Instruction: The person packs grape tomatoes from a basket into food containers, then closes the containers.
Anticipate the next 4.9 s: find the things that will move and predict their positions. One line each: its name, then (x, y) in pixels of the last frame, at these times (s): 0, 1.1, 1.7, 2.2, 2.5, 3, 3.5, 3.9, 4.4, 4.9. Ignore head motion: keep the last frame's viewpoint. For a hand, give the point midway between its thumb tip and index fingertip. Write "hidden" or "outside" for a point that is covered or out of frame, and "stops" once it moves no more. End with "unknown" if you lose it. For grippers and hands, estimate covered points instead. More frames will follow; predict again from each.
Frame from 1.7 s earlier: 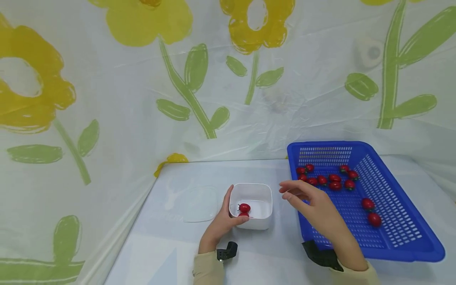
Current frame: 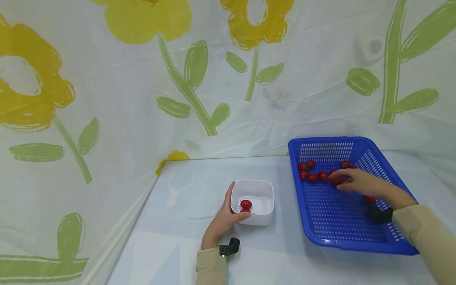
red grape tomato: (336, 181) (335, 183) (337, 183) (328, 181) (325, 180) (310, 178) (300, 178) (289, 181) (290, 180) (275, 186)
right hand: (333, 184) (333, 188) (335, 189) (325, 183) (320, 183) (306, 179) (297, 177) (287, 181) (287, 180) (271, 189)

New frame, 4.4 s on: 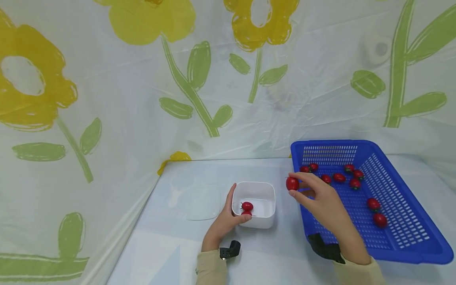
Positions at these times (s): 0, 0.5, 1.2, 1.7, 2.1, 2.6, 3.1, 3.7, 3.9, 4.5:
red grape tomato: (292, 184) (277, 189) (262, 199) (257, 203) (259, 204) (267, 203) stops
right hand: (289, 183) (273, 192) (256, 201) (252, 206) (254, 205) (254, 203) (254, 204) (274, 198) (282, 194) (301, 194)

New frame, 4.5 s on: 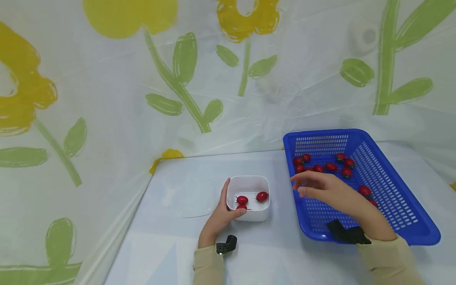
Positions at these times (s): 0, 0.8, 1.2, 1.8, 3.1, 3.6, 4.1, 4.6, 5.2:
red grape tomato: (365, 192) (365, 192) (365, 192) hidden (339, 184) (316, 177) (297, 180) (270, 183) (258, 184)
right hand: (294, 187) (341, 185) (352, 186) unknown

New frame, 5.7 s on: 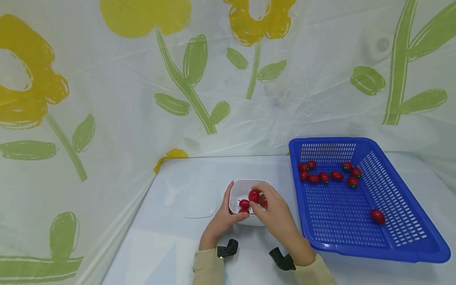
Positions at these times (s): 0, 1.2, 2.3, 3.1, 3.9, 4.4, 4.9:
red grape tomato: (254, 196) (261, 211) stops
right hand: (250, 197) (251, 204) (263, 196) (284, 198) (338, 204) (364, 206) (368, 209)

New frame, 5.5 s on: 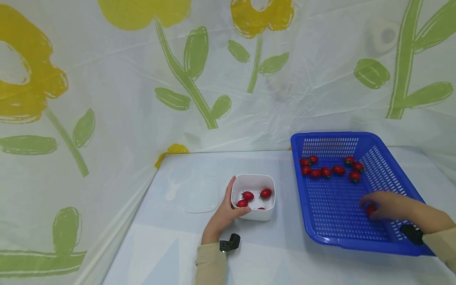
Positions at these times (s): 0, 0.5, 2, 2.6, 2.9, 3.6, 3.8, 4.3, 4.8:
red grape tomato: (371, 211) (368, 212) (328, 182) (302, 181) (291, 179) (273, 182) (267, 186) (259, 194) (255, 198)
right hand: (366, 213) (364, 216) (322, 184) (298, 180) (288, 179) (269, 183) (263, 188) (254, 197) (251, 201)

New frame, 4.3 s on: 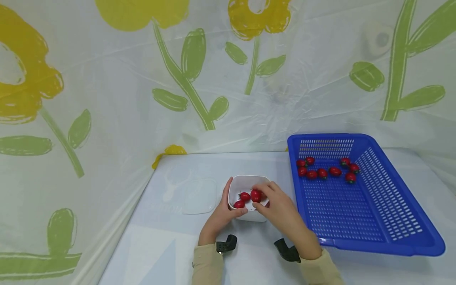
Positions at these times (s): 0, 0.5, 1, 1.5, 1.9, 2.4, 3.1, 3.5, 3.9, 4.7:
red grape tomato: (256, 196) (252, 200) (251, 203) stops
right hand: (251, 198) (248, 202) (247, 201) (248, 200) (263, 192) (288, 180) (306, 169) (308, 168) (313, 170) (319, 172)

